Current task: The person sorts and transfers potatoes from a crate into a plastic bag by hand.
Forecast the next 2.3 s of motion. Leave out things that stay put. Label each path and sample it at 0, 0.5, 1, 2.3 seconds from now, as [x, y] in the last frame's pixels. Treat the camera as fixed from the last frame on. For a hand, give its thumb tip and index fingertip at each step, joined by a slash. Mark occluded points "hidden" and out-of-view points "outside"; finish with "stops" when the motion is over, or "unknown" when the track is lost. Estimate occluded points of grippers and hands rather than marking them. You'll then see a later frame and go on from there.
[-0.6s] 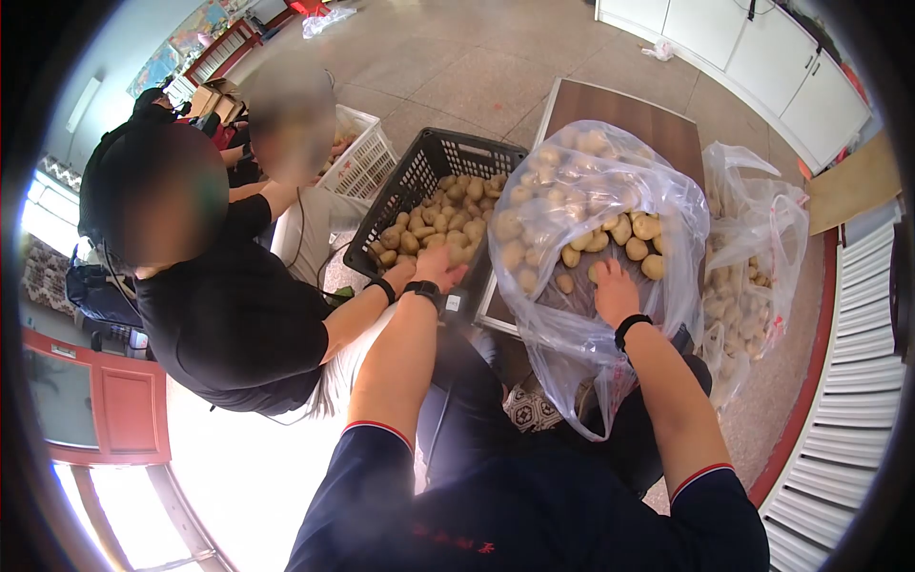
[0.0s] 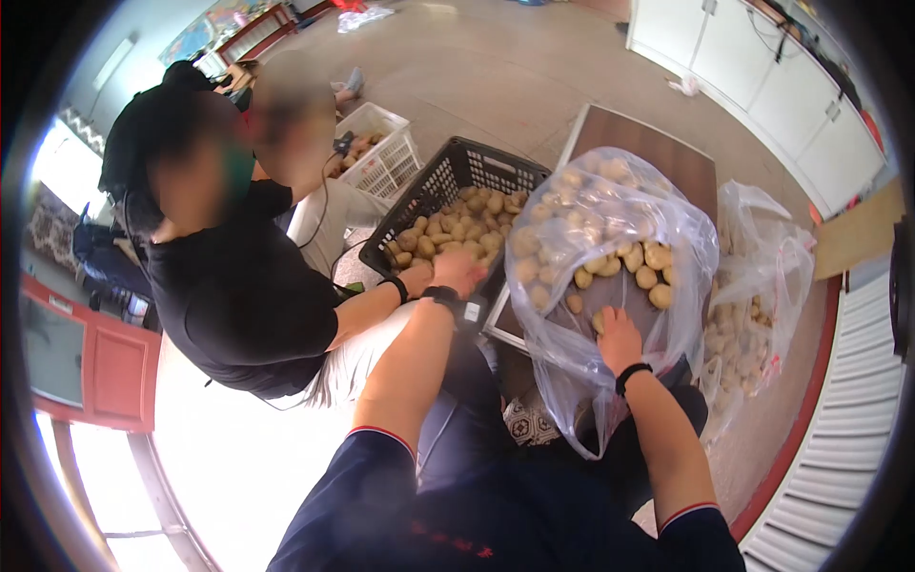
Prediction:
small yellow potato: [600, 322] [602, 315] [534, 281] hidden
left hand: [469, 250]/[471, 252] [514, 252]/[515, 253] [536, 263]/[543, 272] [519, 302]/[515, 288]
right hand: [607, 334]/[607, 313] [604, 308]/[600, 309] [557, 292]/[552, 289] [661, 324]/[683, 330]

